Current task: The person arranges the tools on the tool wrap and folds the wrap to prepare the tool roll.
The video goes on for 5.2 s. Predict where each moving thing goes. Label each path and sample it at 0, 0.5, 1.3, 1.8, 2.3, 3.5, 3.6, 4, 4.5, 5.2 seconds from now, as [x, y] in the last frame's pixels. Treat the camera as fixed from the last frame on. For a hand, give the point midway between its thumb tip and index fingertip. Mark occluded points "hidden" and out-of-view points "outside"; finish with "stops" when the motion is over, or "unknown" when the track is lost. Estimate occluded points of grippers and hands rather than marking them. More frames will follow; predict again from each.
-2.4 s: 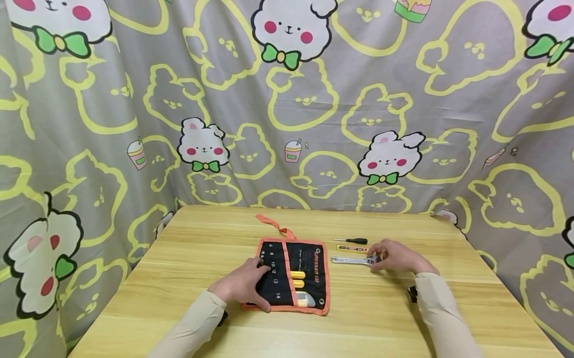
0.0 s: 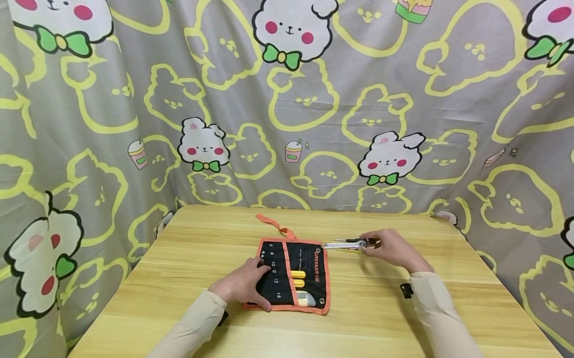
silver adjustable wrench: [349, 245] [339, 253] [323, 262] [316, 264] [314, 265] [311, 266] [311, 266] [310, 266] [306, 266] [305, 266]
right hand: [363, 247] [351, 253] [338, 261] [330, 267] [326, 268] [332, 268] [332, 269] [331, 269] [327, 269] [324, 269]

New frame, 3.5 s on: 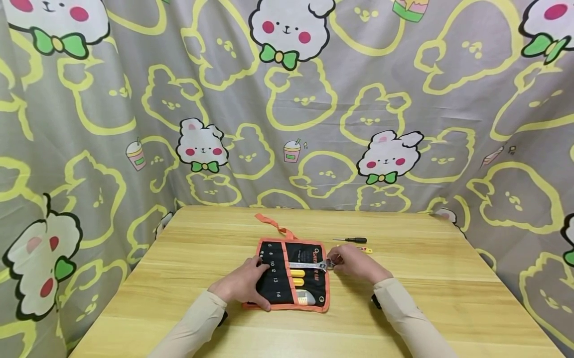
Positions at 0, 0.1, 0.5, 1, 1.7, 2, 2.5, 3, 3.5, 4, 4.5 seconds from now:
right hand: [331, 268] [332, 268] [330, 268] [326, 268] [323, 268] [322, 268] [320, 267] [318, 267] [315, 267] stops

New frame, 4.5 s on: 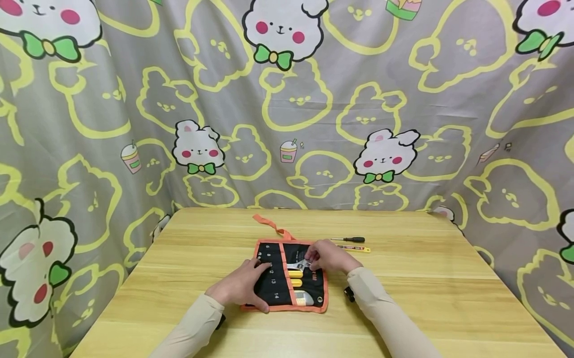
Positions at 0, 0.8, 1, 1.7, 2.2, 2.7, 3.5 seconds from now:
right hand: [308, 267] [307, 266] [307, 266] [306, 262] [326, 251] [349, 244] [362, 247]

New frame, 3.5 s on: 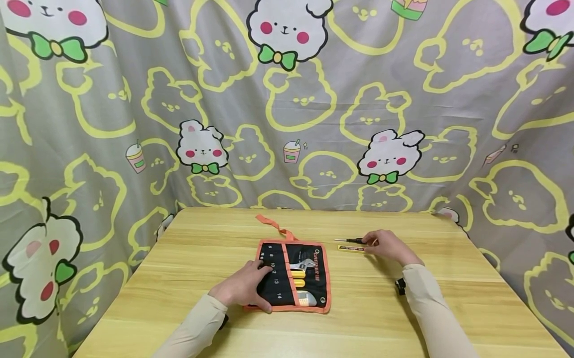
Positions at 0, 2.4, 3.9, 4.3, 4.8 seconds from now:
yellow utility knife: [354, 248] [350, 246] [306, 253] [304, 254] [303, 256]
right hand: [365, 249] [359, 249] [315, 254] [313, 256] [311, 258]

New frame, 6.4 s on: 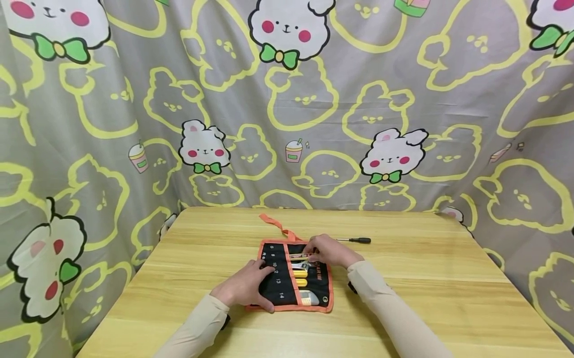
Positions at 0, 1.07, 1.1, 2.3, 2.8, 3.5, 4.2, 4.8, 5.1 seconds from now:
right hand: [305, 260] [314, 258] [314, 258] [305, 257] [298, 259] [293, 261] [292, 260] [303, 252] [316, 249]

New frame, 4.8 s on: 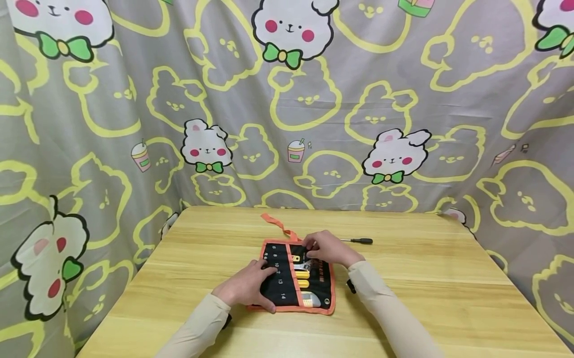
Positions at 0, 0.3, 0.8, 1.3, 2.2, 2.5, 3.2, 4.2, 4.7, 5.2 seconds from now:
black-handled screwdriver: [357, 241] [357, 241] [357, 241] [357, 241] [357, 240] [357, 240] [352, 240] [333, 243] [321, 249] [314, 248]
right hand: [305, 252] [318, 249] [338, 244] [356, 243] [365, 243] [365, 245] [360, 243] [341, 245] [328, 252] [322, 250]

